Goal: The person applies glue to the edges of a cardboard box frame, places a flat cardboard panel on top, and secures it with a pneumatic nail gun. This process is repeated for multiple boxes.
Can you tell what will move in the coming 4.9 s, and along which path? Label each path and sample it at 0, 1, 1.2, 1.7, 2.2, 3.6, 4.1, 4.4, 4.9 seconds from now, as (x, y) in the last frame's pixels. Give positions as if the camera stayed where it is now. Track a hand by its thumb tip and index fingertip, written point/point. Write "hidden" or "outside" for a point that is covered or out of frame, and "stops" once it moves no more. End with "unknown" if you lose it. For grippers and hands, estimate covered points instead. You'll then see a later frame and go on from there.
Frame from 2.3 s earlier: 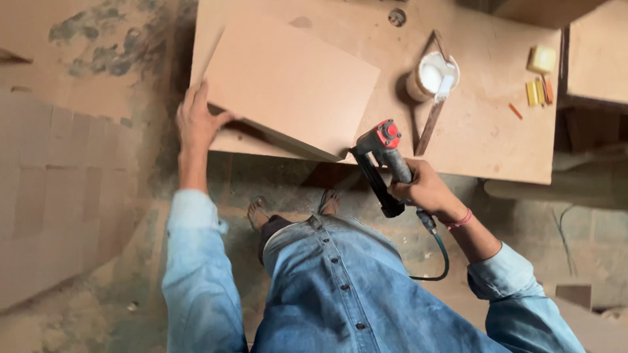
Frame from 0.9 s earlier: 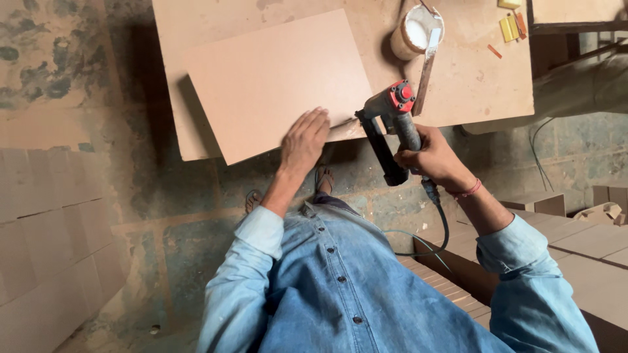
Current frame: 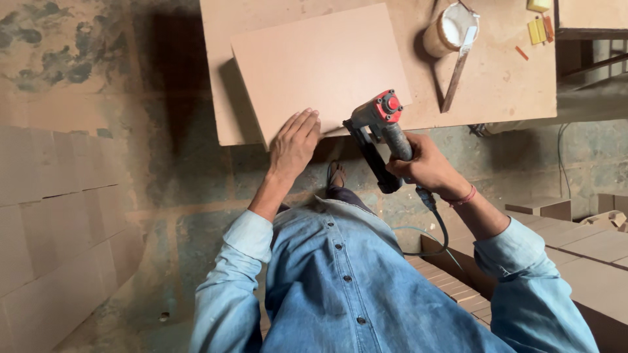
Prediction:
rectangular cardboard box: (319, 78) (313, 79) (311, 78) (316, 77) (318, 96) (350, 85) (328, 69) (322, 70) (320, 71)
red and gray pneumatic nail gun: (380, 132) (329, 146) (325, 146) (346, 146) (446, 139) (507, 58) stops
wooden glue spreader: (459, 69) (459, 69) (459, 69) (459, 69) (459, 69) (459, 66) (440, 73) (405, 40) (410, 48)
left hand: (315, 129)/(317, 122) (268, 142)/(269, 132) (267, 141)/(269, 131) (284, 149)/(270, 131) (283, 171)/(267, 156) (280, 151)/(255, 124) (238, 100)/(232, 83) (230, 98)/(222, 87) (227, 98)/(219, 89)
right hand: (392, 168)/(385, 148) (342, 181)/(338, 165) (338, 181)/(336, 167) (356, 182)/(356, 169) (442, 163)/(438, 148) (444, 75)/(443, 74) (437, 86)/(428, 76) (403, 57)/(401, 37) (415, 69)/(408, 43)

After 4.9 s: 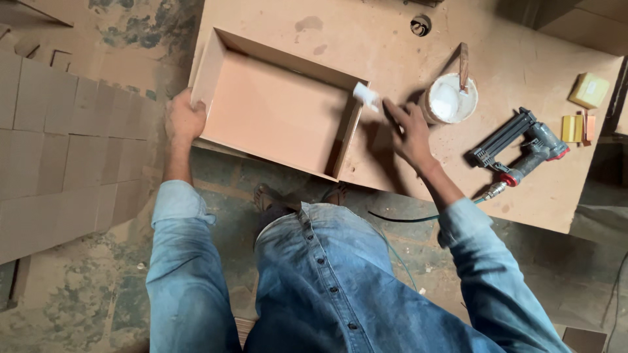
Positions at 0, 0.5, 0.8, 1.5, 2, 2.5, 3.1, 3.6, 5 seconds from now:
rectangular cardboard box: (278, 104) (281, 110) (284, 113) (283, 116) (283, 116) (279, 101) (253, 122) (253, 120) (294, 106)
wooden glue spreader: (381, 108) (374, 182) (337, 193) (284, 176) (203, 187) (297, 212) (351, 127) (333, 228) (446, 148)
left hand: (202, 102)/(199, 92) (209, 110)/(209, 100) (217, 117)/(212, 106) (176, 123)/(201, 121) (171, 117)/(170, 92) (240, 172)/(238, 155) (264, 143)/(249, 146) (258, 132)/(246, 139) (291, 156)/(290, 147)
right hand: (395, 129)/(388, 102) (378, 197)/(380, 177) (332, 209)/(343, 191) (281, 187)/(291, 172) (218, 205)/(221, 182) (308, 211)/(300, 198) (354, 140)/(359, 119) (352, 239)/(336, 218) (448, 163)/(442, 158)

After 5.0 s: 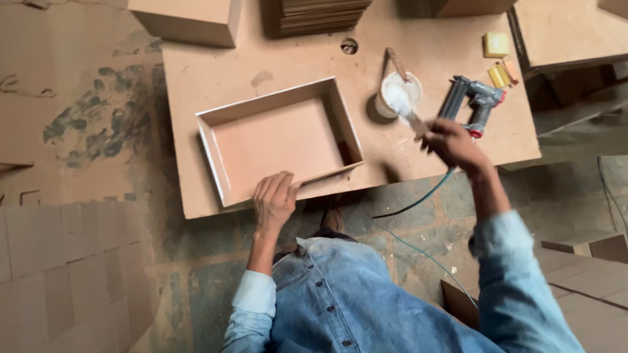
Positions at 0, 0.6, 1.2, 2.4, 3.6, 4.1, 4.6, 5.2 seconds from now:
wooden glue spreader: (416, 124) (345, 189) (275, 214) (331, 179) (406, 122) stops
flat cardboard panel: hidden hidden hidden hidden outside outside (276, 125) (280, 137)
left hand: (294, 183)/(290, 176) (205, 185)/(202, 179) (212, 191)/(209, 180) (211, 193)/(207, 186) (212, 184)/(205, 173) (229, 155)/(177, 137) (245, 191)/(203, 172) (250, 197)/(221, 176)
right hand: (423, 135)/(416, 134) (358, 209)/(353, 185) (292, 227)/(279, 205) (344, 194)/(338, 174) outside (394, 46)/(390, 42) (356, 133)/(358, 124) (353, 140)/(356, 130)

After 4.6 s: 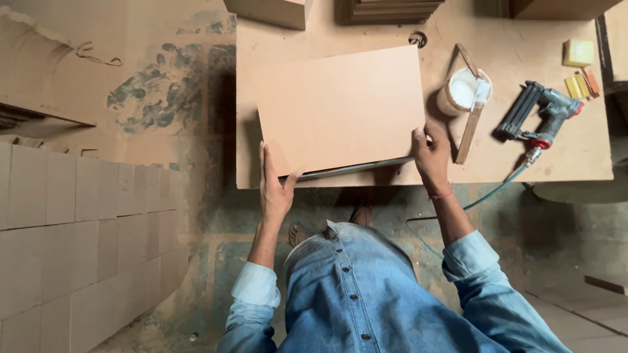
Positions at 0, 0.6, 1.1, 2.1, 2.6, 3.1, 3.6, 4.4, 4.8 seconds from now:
red and gray pneumatic nail gun: (538, 115) (538, 115) (538, 115) (534, 118) (529, 159) (460, 175) (457, 177) (421, 180) (397, 182)
flat cardboard panel: (339, 110) (338, 123) (338, 124) (332, 126) (335, 126) stops
left hand: (298, 171)/(264, 146) (301, 178)/(276, 154) (293, 181)/(275, 163) (287, 184)/(270, 171) (291, 183)/(275, 168) (296, 182)/(279, 165) (297, 182)/(281, 164) (300, 181)/(284, 163) (296, 180)/(286, 164)
right hand: (417, 128)/(420, 119) (410, 136)/(415, 126) (416, 165)/(418, 150) (533, 118)/(556, 122) (523, 159)/(523, 161) (451, 201)/(452, 186) (447, 202)/(449, 188) (412, 206)/(410, 186) (388, 212)/(385, 191)

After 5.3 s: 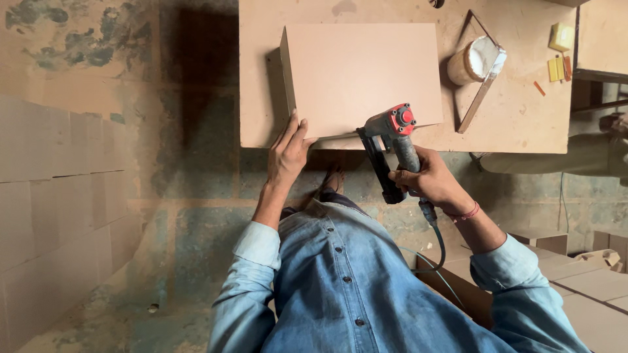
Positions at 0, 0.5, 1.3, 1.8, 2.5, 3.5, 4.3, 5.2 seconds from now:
rectangular cardboard box: (359, 84) (361, 80) (360, 79) (362, 82) (336, 97) (322, 120) (320, 115) (338, 110)
red and gray pneumatic nail gun: (391, 146) (349, 149) (343, 152) (408, 153) (501, 150) (473, 101) (476, 87) (472, 107)
flat cardboard panel: (363, 79) (365, 75) (365, 75) (365, 78) (336, 93) (321, 116) (319, 111) (337, 106)
left hand: (312, 138)/(304, 120) (290, 151)/(305, 124) (293, 152)/(308, 123) (306, 140)/(304, 123) (421, 79)/(422, 52) (303, 24)/(279, 19) (301, 20)/(280, 17) (419, 134)/(407, 116)
right hand: (392, 175)/(397, 168) (356, 181)/(358, 172) (341, 182)/(340, 170) (400, 182)/(407, 180) (491, 171)/(498, 170) (483, 127)/(477, 115) (493, 113)/(483, 101) (492, 132)/(488, 123)

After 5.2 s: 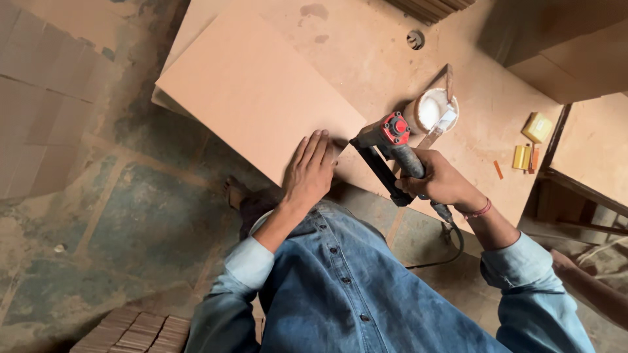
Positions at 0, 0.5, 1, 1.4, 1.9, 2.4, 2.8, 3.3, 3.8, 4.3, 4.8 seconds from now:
rectangular cardboard box: (261, 106) (265, 106) (263, 105) (263, 104) (264, 106) (264, 100) (258, 89) (274, 48) (278, 58) stops
red and gray pneumatic nail gun: (389, 152) (384, 152) (365, 174) (364, 176) (346, 195) (369, 180) (402, 179) (414, 208) (428, 118) (417, 79) (402, 99)
flat cardboard panel: (261, 102) (265, 102) (263, 101) (265, 99) (266, 101) (266, 95) (258, 84) (277, 41) (279, 51) (275, 55) (280, 55)
left hand: (336, 162)/(329, 139) (329, 164)/(327, 146) (308, 193)/(297, 176) (308, 194)/(298, 174) (313, 208)/(294, 175) (297, 189)/(269, 169) (152, 96)/(136, 79) (227, 36)/outside (358, 110)/(351, 82) (353, 102)/(355, 84) (348, 117)/(351, 100)
right hand: (400, 185)/(399, 175) (395, 187)/(391, 172) (381, 205)/(375, 190) (380, 208)/(373, 193) (365, 224)/(354, 208) (377, 213)/(378, 203) (396, 208)/(399, 201) (404, 230)/(408, 224) (431, 150)/(429, 141) (423, 110)/(421, 99) (413, 130)/(414, 123)

